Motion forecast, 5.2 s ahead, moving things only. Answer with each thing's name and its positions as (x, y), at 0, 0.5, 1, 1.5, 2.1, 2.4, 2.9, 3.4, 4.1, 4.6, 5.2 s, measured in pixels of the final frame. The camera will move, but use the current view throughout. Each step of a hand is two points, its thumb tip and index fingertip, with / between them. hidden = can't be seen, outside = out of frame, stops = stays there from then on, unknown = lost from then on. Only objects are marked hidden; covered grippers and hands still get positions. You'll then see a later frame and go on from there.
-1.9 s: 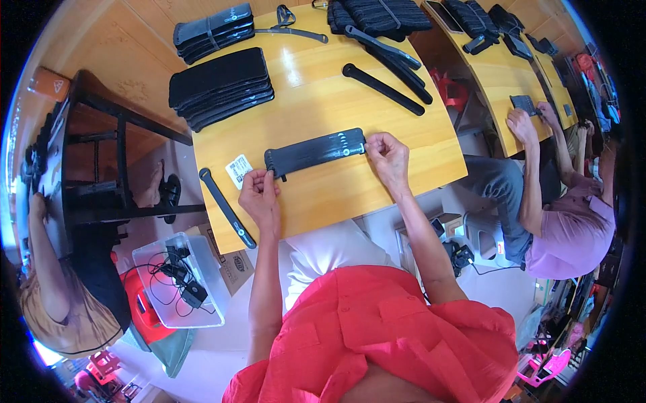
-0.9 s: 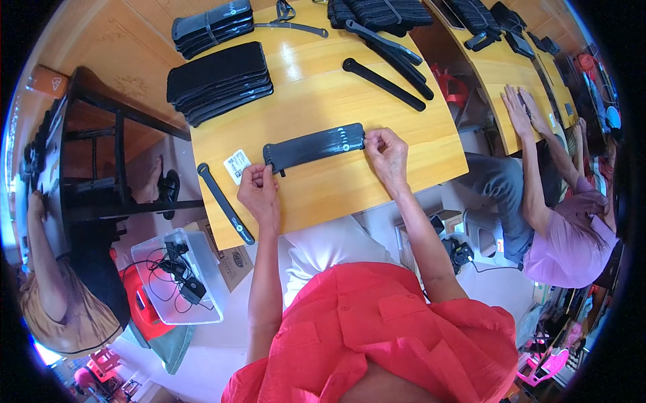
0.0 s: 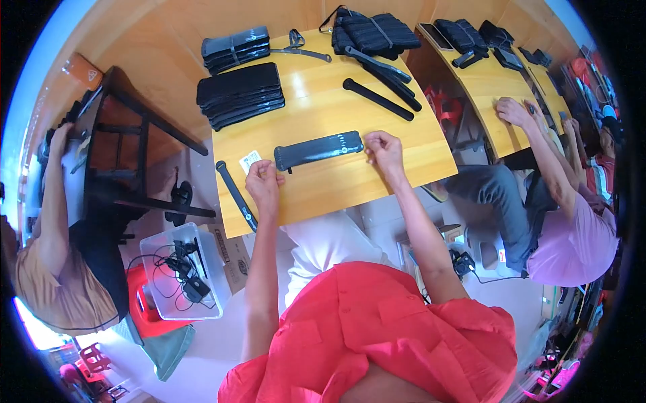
black strap with white logo: (235, 196) (235, 196) (235, 196) (237, 191) (257, 203) (277, 185) (282, 178) (272, 180) stops
left hand: (275, 165)/(274, 166) (319, 170)/(293, 145) (283, 173)/(253, 156) (233, 252)/(236, 246) (281, 210)/(291, 205) (304, 198)/(311, 193) (321, 195)/(323, 193) (324, 194)/(321, 192) (327, 195)/(320, 190) (320, 200)/(317, 191) (314, 201)/(311, 193)
right hand: (369, 145)/(365, 142) (328, 161)/(334, 134) (328, 160)/(332, 131) (265, 229)/(247, 219) (301, 223)/(294, 211) (333, 215)/(325, 205) (346, 213)/(338, 206) (345, 211)/(339, 201) (345, 206)/(339, 200) (340, 202)/(336, 201) (337, 217)/(331, 209)

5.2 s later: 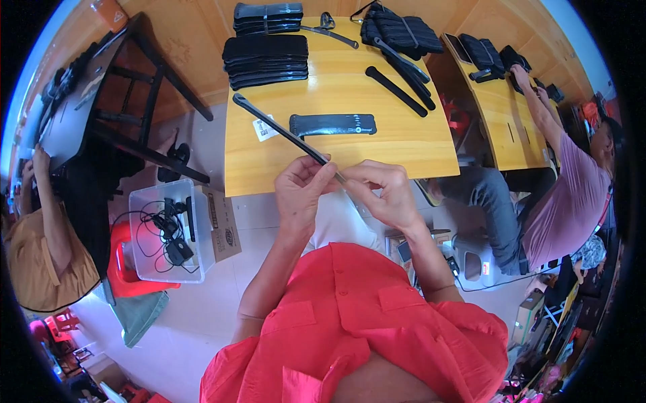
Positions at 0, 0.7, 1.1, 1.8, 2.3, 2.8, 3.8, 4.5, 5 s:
black strap with white logo: (288, 135) (301, 136) (290, 137) (322, 152) (347, 157) (225, 186) (260, 144) stops
black strap with white logo: hidden hidden hidden hidden hidden (516, 143) (373, 194) (338, 158) (334, 142)
left hand: (330, 165)/(327, 158) (338, 170)/(337, 164) (331, 172)/(327, 165) (331, 190)/(331, 204) (340, 193)/(336, 219) (192, 213)/(188, 236) (316, 194)/(306, 170) (297, 162)/(299, 165) (290, 142)/(291, 141)
right hand: (350, 183)/(346, 175) (353, 183)/(351, 179) (345, 187)/(346, 182) (344, 190)/(340, 192) (344, 198)/(355, 202) (503, 145)/(500, 159) (390, 208)/(384, 200) (381, 154)/(383, 155) (377, 139)/(378, 138)

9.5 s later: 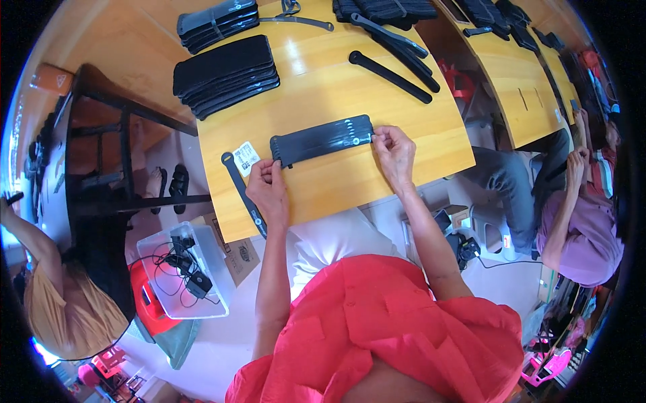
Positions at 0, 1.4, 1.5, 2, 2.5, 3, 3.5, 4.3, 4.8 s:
black strap with white logo: (243, 192) (243, 192) (243, 192) (243, 192) (243, 192) (243, 192) (254, 190) (282, 175) (276, 171)
left hand: (277, 162)/(274, 163) (277, 160)/(274, 162) (277, 159)/(274, 160) (267, 156)/(260, 152) unknown
right hand: (377, 137)/(377, 132) (375, 134)/(375, 131) (375, 132)/(375, 130) (379, 129)/(378, 126) (335, 153)/(341, 120) (321, 183)/(322, 149) (278, 224)/(261, 211) (363, 224)/(356, 216) (362, 217)/(359, 211)

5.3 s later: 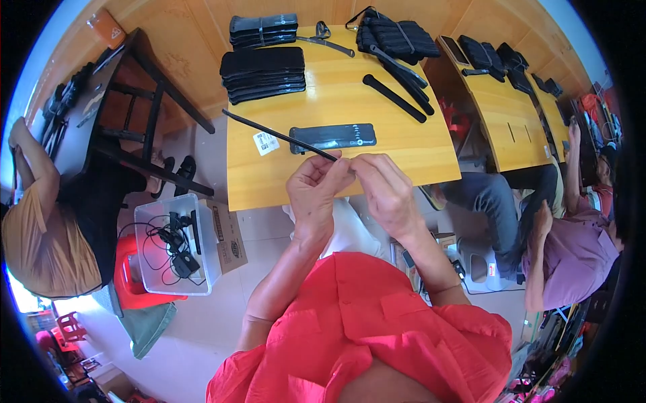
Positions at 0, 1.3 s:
black strap with white logo: (286, 138) (313, 181)
left hand: (342, 161)/(338, 153) (311, 213)/(308, 230)
right hand: (364, 177)/(356, 164) (322, 209)/(319, 215)

